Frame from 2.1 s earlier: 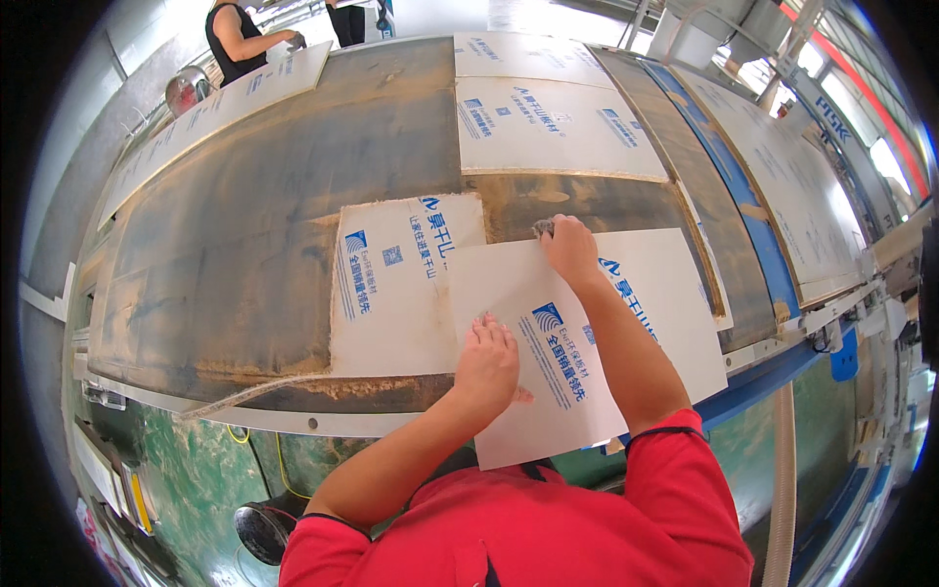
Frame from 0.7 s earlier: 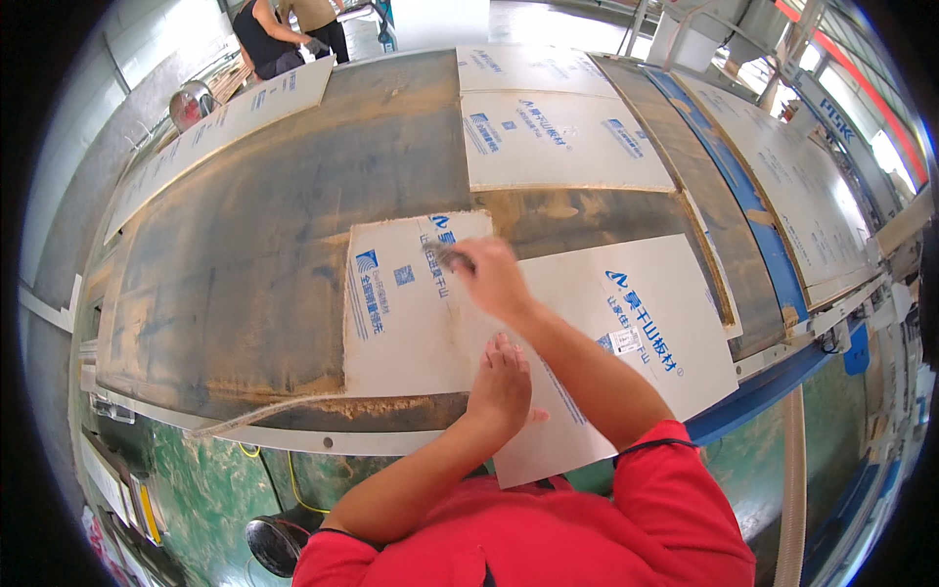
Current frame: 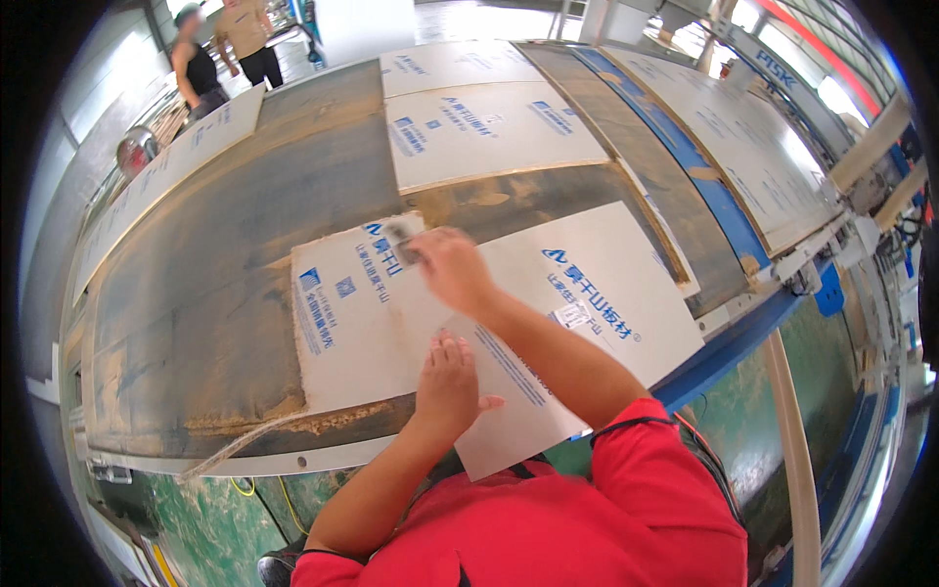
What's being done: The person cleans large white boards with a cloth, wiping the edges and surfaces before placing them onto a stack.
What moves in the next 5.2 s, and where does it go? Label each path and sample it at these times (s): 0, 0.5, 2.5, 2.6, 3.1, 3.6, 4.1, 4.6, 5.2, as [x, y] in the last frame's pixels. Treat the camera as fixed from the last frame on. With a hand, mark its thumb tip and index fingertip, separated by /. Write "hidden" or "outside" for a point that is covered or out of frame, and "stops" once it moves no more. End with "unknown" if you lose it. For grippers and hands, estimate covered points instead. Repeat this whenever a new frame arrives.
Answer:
dirty grey-brown cloth: [403, 245] [615, 199] [681, 276] [699, 318] [683, 342] [657, 356] [434, 340] [465, 275] hidden
white board with blue print: [565, 326] [540, 326] [548, 316] [548, 315] [551, 320] [547, 320] [544, 330] stops
left hand: [501, 400]/[465, 341] [502, 399]/[464, 335] [498, 391]/[462, 328] [495, 390]/[460, 328] [499, 387]/[465, 328] [482, 374]/[450, 325] [311, 411]/[305, 380] [320, 433]/[319, 404] [421, 390]/[417, 366]
right hand: [429, 266]/[419, 256] [611, 207]/[606, 206] [693, 296]/[690, 296] [710, 334]/[707, 335] [676, 366]/[674, 359] [651, 380]/[652, 363] [463, 351]/[452, 335] [499, 290]/[492, 285] [634, 228]/[630, 224]

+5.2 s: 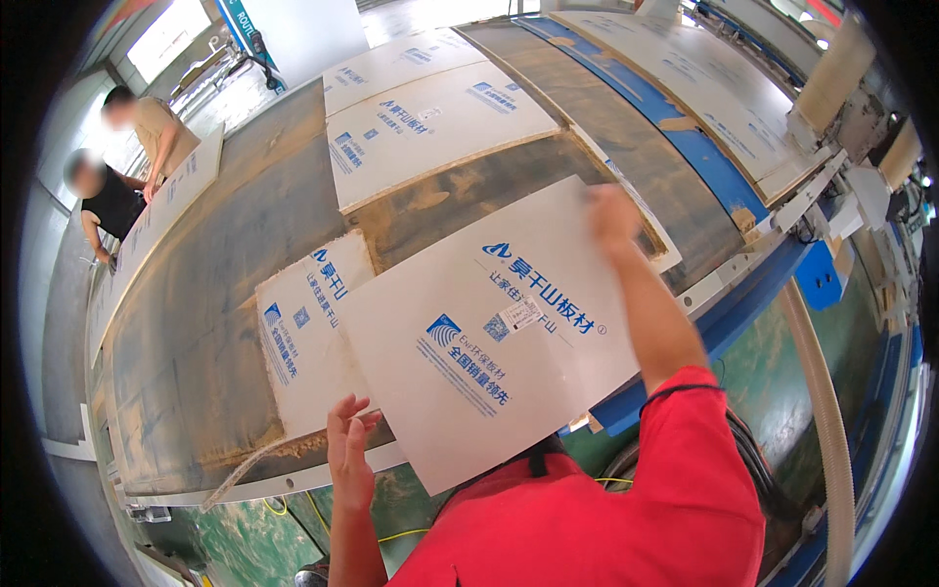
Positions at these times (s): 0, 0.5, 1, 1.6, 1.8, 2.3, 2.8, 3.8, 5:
dirty grey-brown cloth: hidden hidden [505, 206] [560, 227] [559, 218] [576, 222] [616, 234] [623, 225] hidden
left hand: [352, 425]/[353, 400] [391, 440]/[381, 413] [402, 450]/[393, 429] [428, 461]/[420, 442] [427, 464]/[421, 445] [430, 454]/[425, 435] [399, 456]/[396, 438] [405, 444]/[400, 428] [384, 462]/[382, 445]
right hand: [583, 212]/[579, 208] [599, 198]/[595, 197] [531, 209]/[520, 206] [534, 209]/[534, 205] [531, 199]/[536, 198] [578, 201]/[578, 190] [618, 213]/[622, 210] [617, 202]/[622, 204] [573, 255]/[578, 247]

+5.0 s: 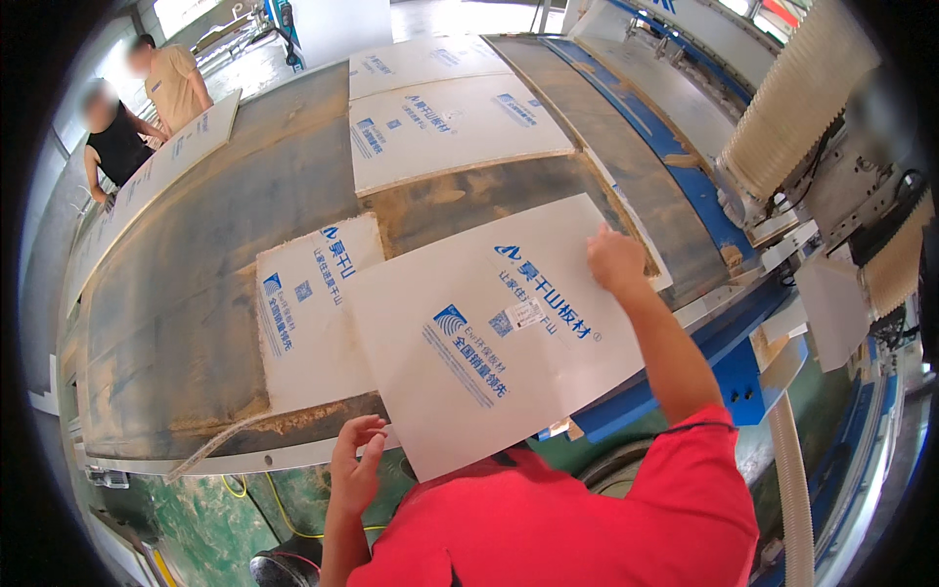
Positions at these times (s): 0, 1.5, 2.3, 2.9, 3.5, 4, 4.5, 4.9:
dirty grey-brown cloth: hidden [636, 310] [432, 396] [551, 272] [561, 174] [574, 171] [642, 193] [685, 240]
white board with blue print: [499, 329] [481, 353] [304, 409] [321, 391] [168, 413] stops
longer white board with blue print: [455, 128] [455, 128] [455, 128] [455, 128] [454, 127] [454, 127] [487, 147] [531, 192]
left hand: [378, 436]/[377, 418] [375, 422]/[371, 413] [209, 440]/[212, 444] [251, 365]/[237, 354] [356, 192]/[330, 190] [353, 165]/[348, 173] [349, 193]/[353, 201] [395, 285]/[399, 279]
right hand: [578, 251]/[582, 245] [618, 280]/[635, 286] [405, 373]/[434, 366] [545, 249]/[555, 234] [561, 151]/[568, 137] [570, 147]/[572, 138] [634, 164]/[636, 158] [681, 207]/[682, 201]

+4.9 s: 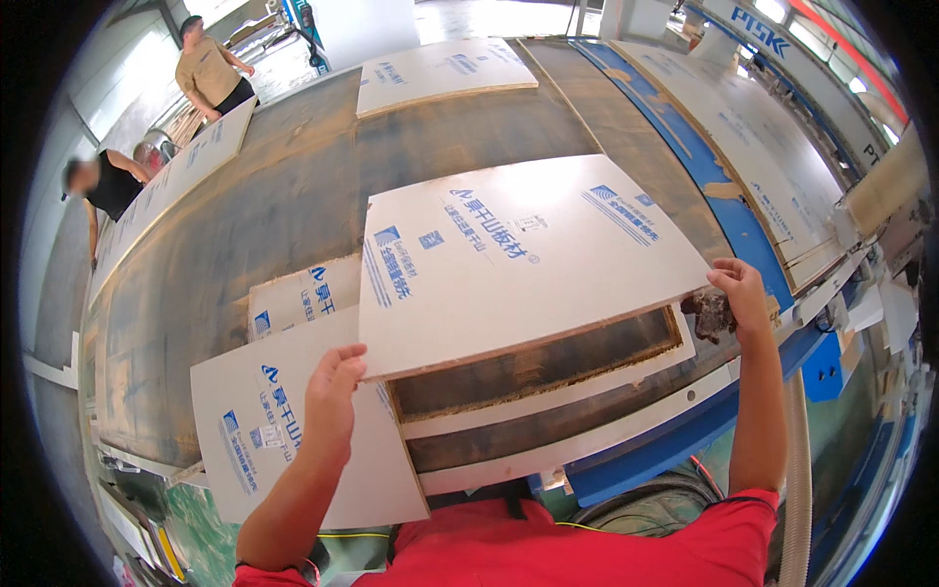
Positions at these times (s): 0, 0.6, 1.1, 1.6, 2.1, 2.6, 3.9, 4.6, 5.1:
dirty grey-brown cloth: [710, 313] [505, 519] [338, 516] [255, 500] [238, 499] [250, 511] [282, 494] [331, 495] [276, 486]
longer white board with blue print: [525, 257] [247, 417] [193, 425] [170, 449] [177, 456] [183, 448] [193, 449] [199, 442] [205, 442]
left hand: [357, 365]/[367, 352] [206, 479]/[217, 468] [182, 483]/[185, 472] [176, 486]/[176, 472] [185, 456]/[179, 423] [191, 454]/[186, 418] [194, 455]/[189, 417] [198, 450]/[194, 413] [201, 448]/[196, 412]
right hand: [712, 274]/[715, 264] [510, 489]/[528, 477] [325, 491]/[343, 486] [250, 498]/[255, 486] [238, 501]/[237, 497] [248, 516]/[252, 507] [287, 506]/[281, 496] [335, 509]/[330, 500] [281, 504]/[275, 497]

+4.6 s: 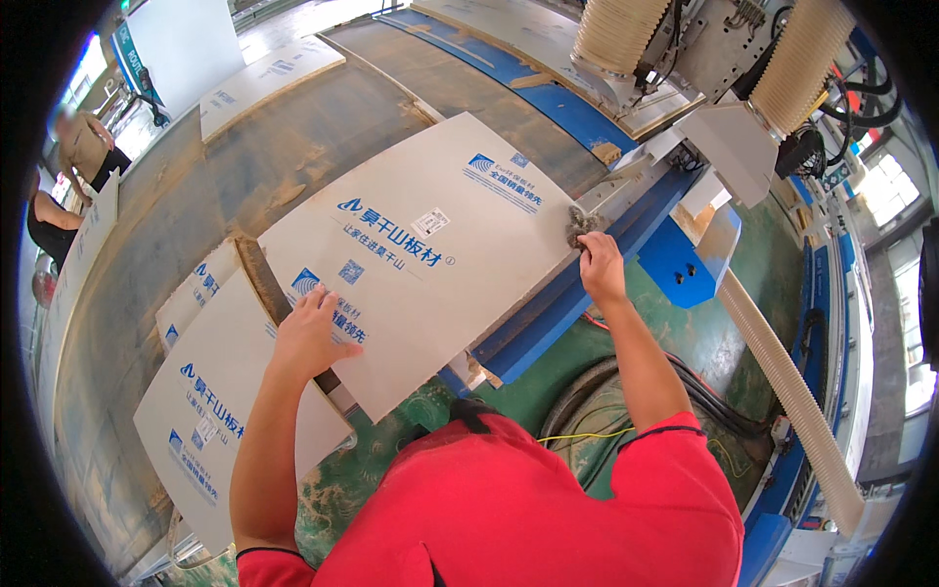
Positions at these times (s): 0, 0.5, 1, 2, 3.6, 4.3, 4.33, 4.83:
dirty grey-brown cloth: [582, 227] [523, 271] [378, 392] [358, 428] [339, 489] [347, 469] [347, 469] [378, 454]
longer white board with blue print: [418, 252] [426, 249] [380, 299] [348, 323] [319, 346] [326, 339] [326, 339] [330, 331]
left hand: [355, 354]/[330, 296] [355, 350]/[333, 293] [339, 363]/[318, 320] [322, 379]/[303, 338] [312, 388]/[291, 351] [313, 385]/[294, 345] [314, 385]/[294, 346] [314, 381]/[295, 335]
right hand: [588, 248]/[582, 238] [531, 302]/[528, 288] [397, 423]/[387, 411] [381, 439]/[368, 432] [331, 459]/[336, 464] [342, 438]/[346, 442] [342, 437]/[346, 442] [377, 420]/[378, 423]

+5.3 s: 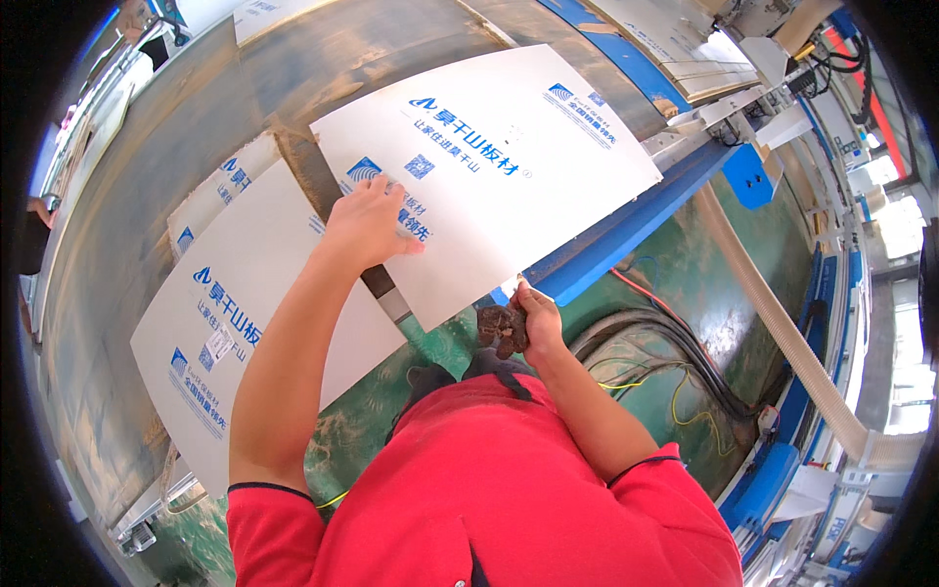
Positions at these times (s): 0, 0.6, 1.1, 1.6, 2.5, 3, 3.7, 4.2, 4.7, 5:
dirty grey-brown cloth: [502, 329] [604, 259] [675, 189] [708, 158] [687, 185] [706, 193] [689, 110] [620, 52] [524, 18] [489, 33]
longer white board with blue print: [484, 173] [537, 145] [569, 133] [584, 125] [595, 125] [613, 120] [604, 122] [580, 99] [564, 89] [539, 99]
left hand: [415, 249]/[397, 189] [453, 227]/[432, 164] [484, 215]/[461, 149] [510, 203]/[485, 135] [519, 203]/[497, 136] [529, 197]/[509, 134] [562, 203]/[525, 138] [557, 180]/[519, 129] [547, 156]/[510, 110] [517, 197]/[474, 148]
right hand: [519, 285]/[513, 295] [622, 242]/[611, 234] [687, 179]/[689, 178] [721, 157]/[728, 157] [692, 155]/[692, 162] [710, 163]/[710, 170] [680, 136]/[677, 122] [628, 70]/[619, 55] [523, 27]/[513, 22] [493, 40]/[484, 40]

